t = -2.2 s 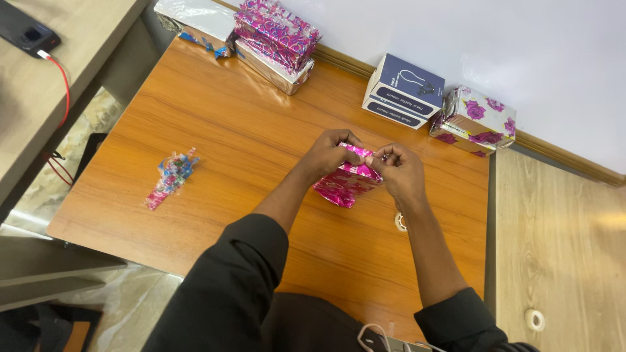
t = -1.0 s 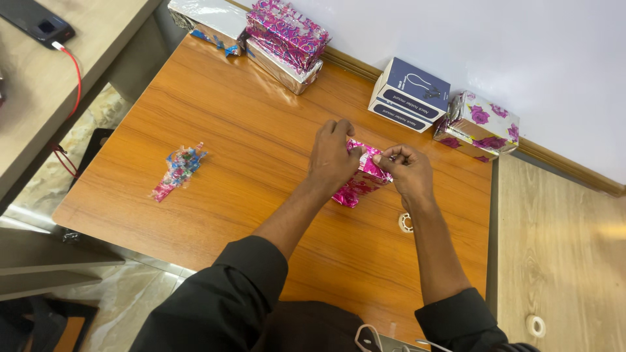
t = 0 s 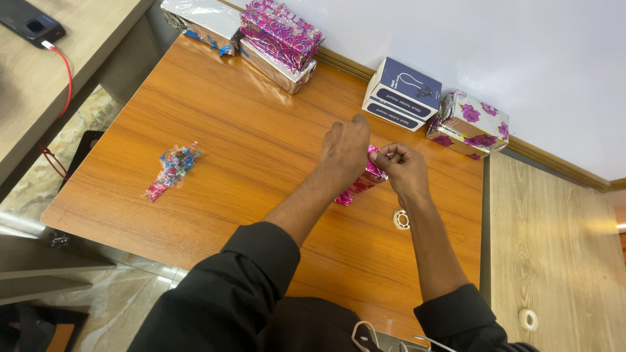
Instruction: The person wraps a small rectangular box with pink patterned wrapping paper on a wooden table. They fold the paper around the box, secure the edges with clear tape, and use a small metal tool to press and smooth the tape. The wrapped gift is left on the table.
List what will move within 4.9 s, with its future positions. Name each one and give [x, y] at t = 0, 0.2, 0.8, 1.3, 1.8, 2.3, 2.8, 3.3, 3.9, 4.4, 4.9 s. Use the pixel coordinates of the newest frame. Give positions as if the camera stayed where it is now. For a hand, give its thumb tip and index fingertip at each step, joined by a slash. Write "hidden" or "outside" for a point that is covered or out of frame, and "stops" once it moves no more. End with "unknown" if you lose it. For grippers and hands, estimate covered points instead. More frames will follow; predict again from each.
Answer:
small box in shiny pink patterned paper: [366, 177] [365, 177] [372, 172] [353, 171] [355, 172] [356, 170] stops
left hand: [366, 154]/[356, 134] [362, 149]/[359, 131] [363, 168]/[359, 145] [349, 141]/[353, 122] [363, 147]/[369, 137] [358, 140]/[363, 133] [364, 137]/[364, 136] [364, 140]/[362, 139] [365, 146]/[364, 141] stops
right hand: [372, 157]/[378, 158] [369, 156]/[377, 157] [372, 156]/[377, 157] [369, 156]/[376, 156] [371, 157]/[377, 156] [377, 161]/[385, 158] [383, 157]/[387, 157] [386, 158]/[390, 148] [389, 160]/[390, 152] [388, 158]/[387, 154] [388, 158]/[391, 143]

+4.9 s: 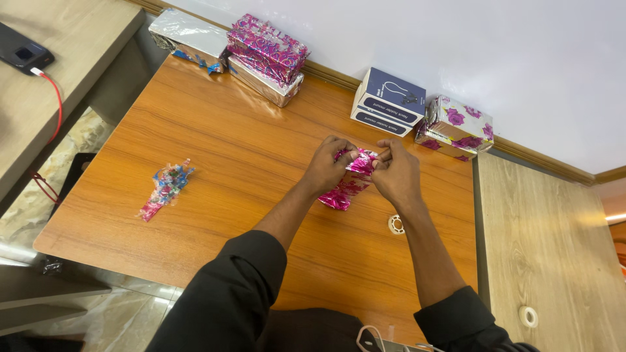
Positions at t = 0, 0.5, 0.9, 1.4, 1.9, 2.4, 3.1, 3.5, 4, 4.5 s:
left hand: [356, 153]/[355, 153] [355, 153]/[356, 150] [354, 152]/[353, 151] [350, 160]/[353, 141] [345, 157]/[332, 151] [348, 160]/[339, 153] [343, 155]/[345, 140] [345, 159]/[354, 151] [365, 161]/[357, 159] [359, 154]/[355, 152]
right hand: [378, 164]/[379, 149] [371, 164]/[370, 156] [373, 162]/[375, 149] [376, 170]/[372, 158] [374, 168]/[371, 159] [372, 168]/[369, 159] [372, 171]/[371, 161] [373, 171]/[371, 159] [376, 172]/[372, 157] [371, 167]/[367, 157]

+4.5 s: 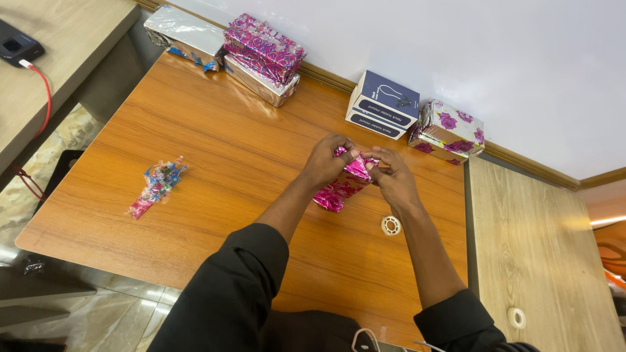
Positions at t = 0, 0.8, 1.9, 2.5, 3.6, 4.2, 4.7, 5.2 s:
small box in shiny pink patterned paper: [346, 181] [343, 181] [345, 181] [341, 166] [350, 175] [350, 169] [348, 171] [350, 161]
left hand: [356, 153]/[352, 150] [348, 155]/[345, 156] [353, 173]/[344, 153] [361, 185]/[333, 155] [352, 160]/[353, 143] [345, 153]/[347, 146] [342, 172]/[350, 152] [343, 172]/[349, 156]
right hand: [367, 166]/[363, 156] [363, 165]/[362, 165] [360, 160]/[372, 168] [358, 148]/[366, 162] [357, 160]/[355, 151] [357, 155]/[358, 147] [359, 157]/[360, 151] [364, 169]/[356, 153]

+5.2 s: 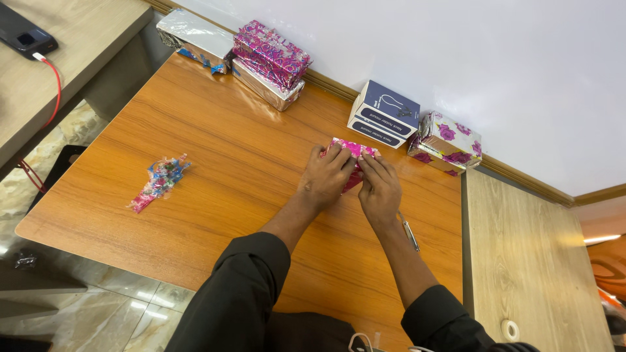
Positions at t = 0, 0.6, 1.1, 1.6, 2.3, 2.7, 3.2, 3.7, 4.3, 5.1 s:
small box in shiny pink patterned paper: [354, 164] [358, 165] [357, 165] [362, 167] [364, 168] [364, 166] [357, 166] [353, 163] [354, 163] [340, 185]
small clear tape roll with white core: hidden hidden hidden [390, 232] [384, 228] [371, 214] [356, 207] [355, 201] [370, 181] [372, 161]
left hand: [346, 175]/[353, 160] [348, 175]/[356, 160] [345, 177]/[356, 161] [350, 183]/[361, 162] [354, 175]/[356, 163] [355, 179]/[359, 165] [353, 183]/[361, 158] [353, 178]/[354, 162] [362, 181]/[356, 169] [363, 160]/[358, 159]
right hand: [367, 173]/[360, 157] [370, 204]/[384, 196] [366, 229]/[377, 218] [379, 240]/[396, 231] [378, 231]/[386, 228] [377, 219]/[373, 215] [360, 213]/[353, 205] [367, 199]/[353, 198] [368, 187]/[361, 179] [374, 169]/[365, 161]

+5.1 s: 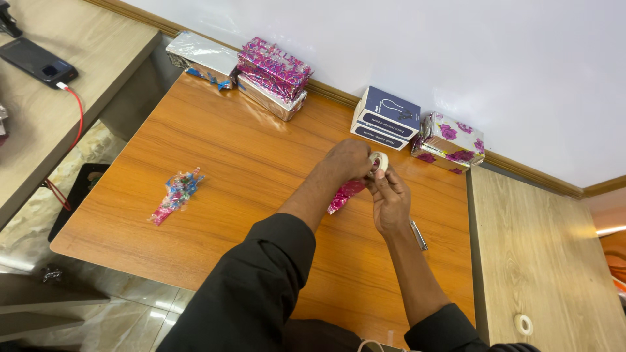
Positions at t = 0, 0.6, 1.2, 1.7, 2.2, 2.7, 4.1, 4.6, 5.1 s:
small box in shiny pink patterned paper: [348, 189] [346, 188] [347, 185] [347, 187] [350, 188] [347, 178] [350, 176] [351, 176] [354, 185]
small clear tape roll with white core: [379, 163] [376, 166] [368, 168] [368, 167] [369, 172] hidden hidden hidden [370, 171]
left hand: [370, 163]/[365, 162] [378, 144]/[368, 153] [372, 157]/[363, 149] [375, 154]/[366, 151] [372, 156]/[361, 150] [374, 151]/[365, 162] [380, 155]/[370, 167] [378, 155]/[367, 166] [375, 152]/[366, 150]
right hand: [381, 172]/[372, 164] [376, 171]/[360, 170] [369, 173]/[357, 171] [370, 173]/[358, 170] [369, 173]/[357, 169] [368, 176]/[357, 171] [367, 179]/[360, 176] [365, 180]/[358, 177] [372, 176]/[360, 172]

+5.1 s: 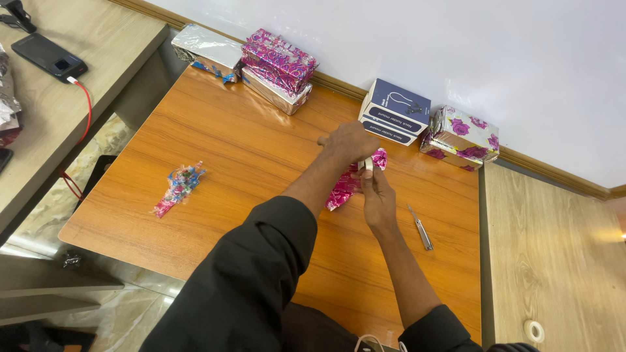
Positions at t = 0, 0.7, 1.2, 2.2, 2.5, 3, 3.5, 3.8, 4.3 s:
left hand: [371, 145]/[364, 144] [362, 155]/[360, 161] [369, 150]/[365, 155] [368, 142]/[371, 125] [369, 132]/[368, 125] [367, 135]/[366, 130] [360, 144]/[363, 139] [360, 146]/[361, 143] [352, 165]/[358, 149]
right hand: [367, 171]/[357, 166] [366, 173]/[360, 164] [366, 169]/[357, 168] [368, 165]/[356, 167] [369, 162]/[356, 164] [366, 162]/[358, 155] [372, 158]/[358, 160] [369, 159]/[357, 161] [376, 154]/[360, 156]

